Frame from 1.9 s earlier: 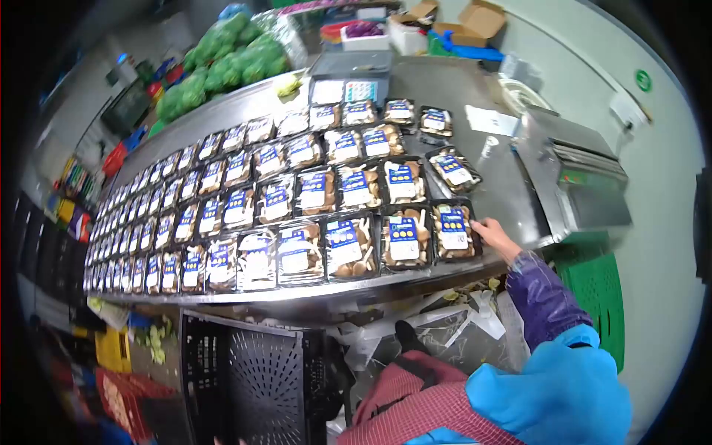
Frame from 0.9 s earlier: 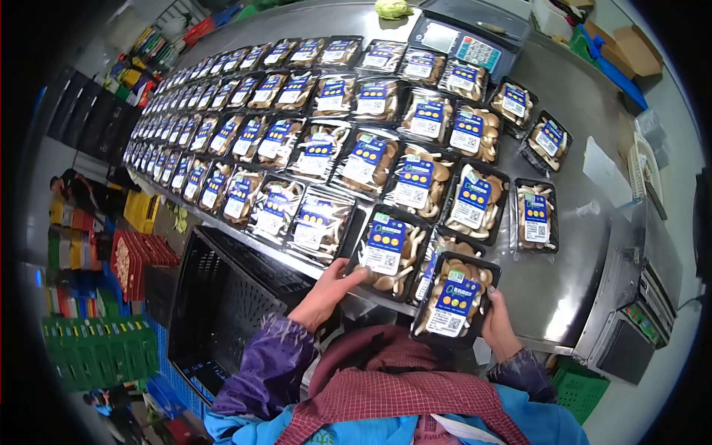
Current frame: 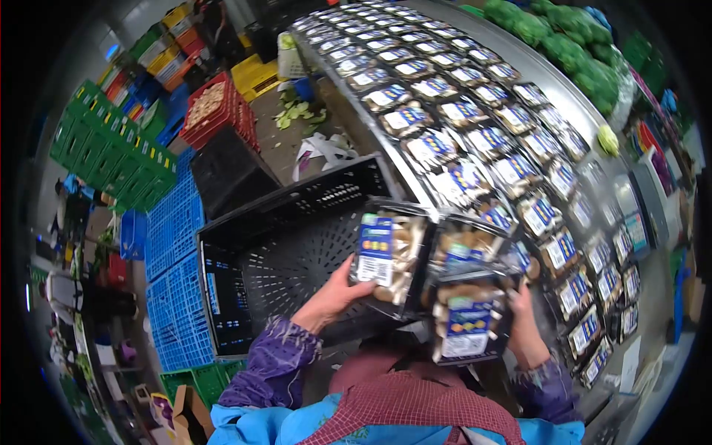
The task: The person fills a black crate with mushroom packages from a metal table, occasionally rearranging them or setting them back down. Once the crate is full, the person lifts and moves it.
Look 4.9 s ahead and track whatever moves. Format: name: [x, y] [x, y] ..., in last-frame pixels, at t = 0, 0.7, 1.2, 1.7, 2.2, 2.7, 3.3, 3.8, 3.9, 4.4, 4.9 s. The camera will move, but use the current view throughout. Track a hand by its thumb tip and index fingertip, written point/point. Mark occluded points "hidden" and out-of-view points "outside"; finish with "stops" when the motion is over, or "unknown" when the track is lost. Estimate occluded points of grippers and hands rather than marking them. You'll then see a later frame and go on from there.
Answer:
labeled mushroom package: [469, 320] [347, 250] [305, 263] [301, 245] stops
labeled mushroom package: [467, 249] [367, 221] stops
labeled mushroom package: [389, 256] [341, 228] [331, 230] stops
labeled mushroom package: [493, 219] [493, 219] [493, 219] [493, 219] [493, 219] [500, 286] [531, 308] [516, 290] [502, 292] [391, 273] [259, 274]
labeled mushroom package: [462, 182] [462, 182] [462, 182] [462, 182] [462, 182] [480, 236] [503, 252] [273, 267] [262, 271] [281, 256] [258, 251]
left hand: [376, 285]/[373, 257] [323, 246]/[311, 234] [293, 257]/[295, 254] [294, 239]/[285, 234] [413, 226]/[412, 206] [474, 248]/[466, 219] [492, 255]/[483, 256] [261, 276]/[265, 272] [254, 279]/[255, 277] [263, 264]/[255, 262] [238, 280]/[234, 276]
right hand: [506, 297]/[497, 273] [355, 229]/[365, 220] [330, 241]/[348, 242] [361, 260]/[372, 252] [516, 307]/[517, 305] [508, 313]/[509, 300] [522, 347]/[531, 327] [509, 319]/[507, 304] [502, 306]/[496, 298] [368, 281]/[375, 273] [271, 279]/[271, 265]

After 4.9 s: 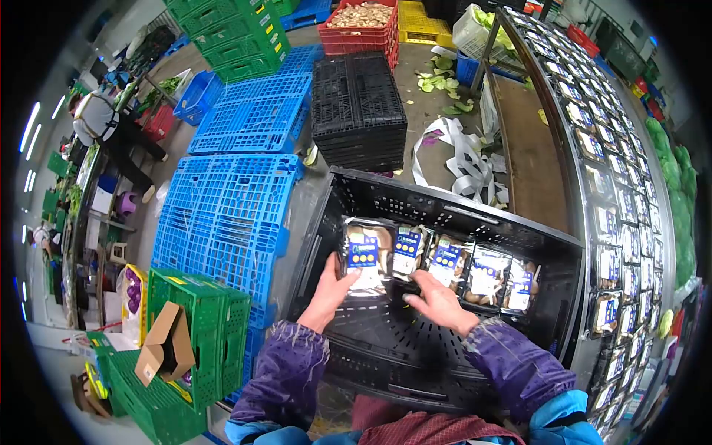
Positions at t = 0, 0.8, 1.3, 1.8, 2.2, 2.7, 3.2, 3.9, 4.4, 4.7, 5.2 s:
labeled mushroom package: [366, 258] [362, 234] [369, 238] hidden hidden hidden [359, 240] stops
labeled mushroom package: hidden hidden hidden outside outside outside outside [516, 352] [491, 351] [427, 338] [425, 330]
labeled mushroom package: outside outside outside outside outside outside outside [555, 405] [524, 353] [516, 354] [508, 348]
labeled mushroom package: [586, 428] [586, 428] [586, 428] [586, 428] [585, 430] [578, 436] [590, 429] [465, 339] stops
left hand: [359, 271]/[345, 254] [375, 252]/[364, 225] [403, 267]/[407, 243] [588, 412]/[585, 404] [587, 423]/[578, 428] outside/[570, 434] [577, 444]/[576, 422] [453, 363]/[456, 361] [444, 338]/[439, 342] [418, 326]/[415, 320] [424, 319]/[420, 312]
right hand: [410, 299]/[413, 277] [413, 299]/[412, 277] [513, 380]/[517, 361] outside outside outside outside [524, 366]/[518, 363] [507, 368]/[510, 360] [487, 374]/[499, 367] [505, 376]/[514, 366]

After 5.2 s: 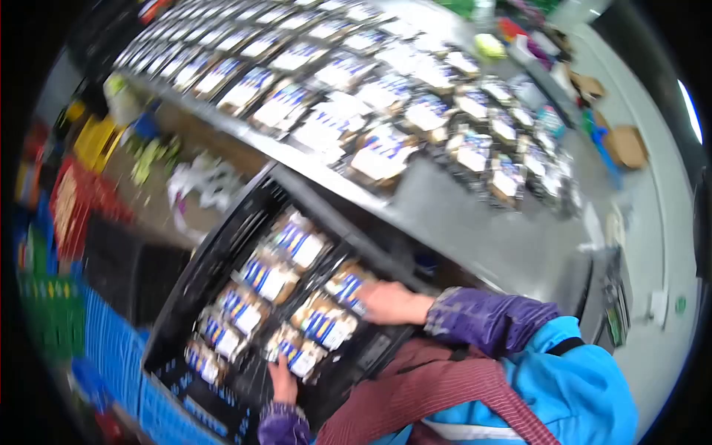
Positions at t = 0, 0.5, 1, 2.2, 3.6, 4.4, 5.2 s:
labeled mushroom package: [507, 176] [507, 176] [509, 181] [267, 370] [263, 402] hidden [261, 402]
labeled mushroom package: [469, 148] [469, 148] [478, 156] [275, 363] [275, 380] hidden [276, 381]
left hand: [285, 347]/[282, 341] [333, 257]/[316, 243] [469, 159]/[457, 169] [289, 381]/[276, 382] [259, 392]/[229, 384] [325, 172]/[298, 151] [325, 146]/[298, 151]
right hand: [374, 307]/[371, 291] [517, 204]/[522, 204] [517, 197]/[511, 201] [281, 387]/[285, 359] [294, 377]/[280, 377] [424, 176]/[417, 177] [405, 166]/[399, 175]

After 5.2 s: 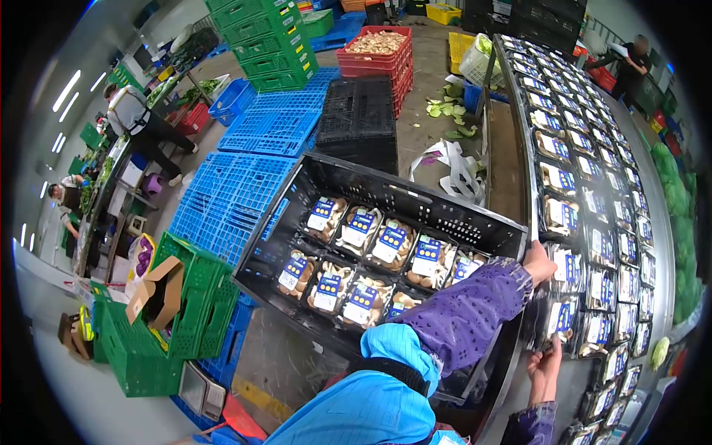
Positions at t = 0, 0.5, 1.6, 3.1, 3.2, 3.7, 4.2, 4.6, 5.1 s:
labeled mushroom package: [560, 320] [553, 343] [355, 222] stops
labeled mushroom package: [565, 268] [563, 282] [319, 207] stops
labeled mushroom package: [560, 216] [560, 216] hidden [571, 259] [511, 242] [398, 237] stops
labeled mushroom package: hidden hidden hidden [578, 324] [549, 298] [448, 255] [439, 252] stops
left hand: [552, 265]/[539, 247] [550, 268]/[539, 262] [317, 239]/[312, 239] [545, 274]/[534, 255] [485, 264]/[484, 247] [385, 255]/[384, 251] [384, 274]/[387, 276] [424, 297]/[424, 293] [429, 310]/[430, 304]
right hand: [557, 334]/[547, 334] [550, 365]/[545, 359] [375, 238]/[384, 232] [573, 352]/[586, 339] [547, 334]/[563, 319] [449, 271]/[459, 258] [474, 278]/[491, 264] [602, 373]/[595, 365] [602, 373]/[597, 371]

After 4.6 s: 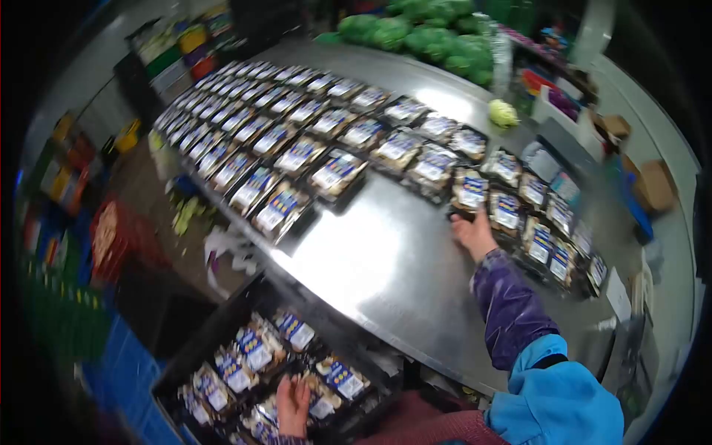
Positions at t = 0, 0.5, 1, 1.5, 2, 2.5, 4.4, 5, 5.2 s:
labeled mushroom package: [469, 190] [469, 191] [470, 212] [266, 358] [275, 330] [274, 330] [285, 320] stops
left hand: [285, 381]/[286, 375] [298, 383]/[296, 378] [301, 385]/[301, 378] [295, 371]/[298, 358] [273, 364]/[248, 347] [301, 360]/[277, 336] unknown
right hand: [473, 208]/[459, 214] [474, 206]/[467, 214] [484, 222]/[485, 232] [327, 367]/[326, 372] [310, 340]/[311, 345] [309, 345]/[309, 350] unknown

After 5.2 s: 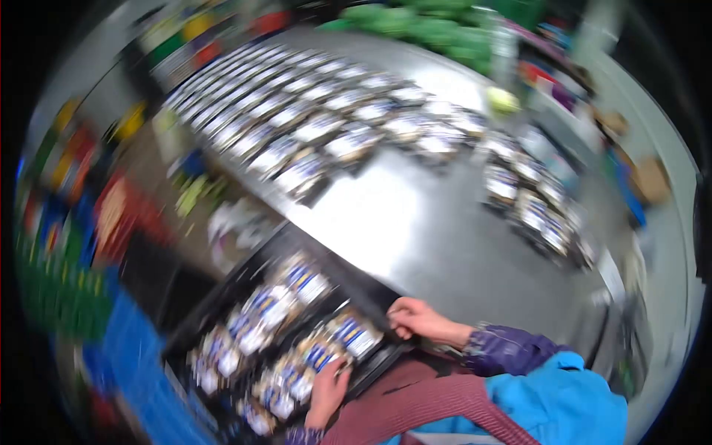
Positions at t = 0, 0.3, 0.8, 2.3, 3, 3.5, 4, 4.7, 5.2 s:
labeled mushroom package: [500, 185] [500, 185] [500, 185] [229, 416] [243, 418] stops
labeled mushroom package: [531, 211] [531, 211] [531, 211] [265, 399] [256, 400] hidden hidden hidden [298, 391]
labeled mushroom package: [554, 231] [554, 231] [557, 233] [286, 380] [288, 384] hidden hidden hidden [316, 373]
labeled mushroom package: hidden [590, 247] [590, 247] [590, 247] [590, 247] [590, 247] [582, 251] [575, 259] [548, 294]
labeled mushroom package: hidden [576, 217] [576, 217] [576, 217] [576, 217] [576, 217] [576, 217] [564, 231] [528, 264]
labeled mushroom package: hidden [554, 192] [554, 192] [554, 192] [554, 192] [554, 192] [554, 192] [543, 212] [496, 246]
left hand: [348, 370]/[344, 359] [395, 290]/[395, 280] [491, 182]/[471, 175] [236, 422]/[232, 416] [295, 422]/[268, 388] [328, 304]/[305, 277] [527, 208]/[518, 198] [537, 224]/[531, 224] [493, 270]/[475, 244]
right hand: [396, 317]/[392, 317] [525, 275]/[527, 274] [563, 242]/[563, 245] [303, 385]/[302, 359] [316, 387]/[314, 370] [522, 233]/[523, 225] [591, 247]/[598, 248] [586, 245]/[586, 242] [556, 278]/[552, 277]

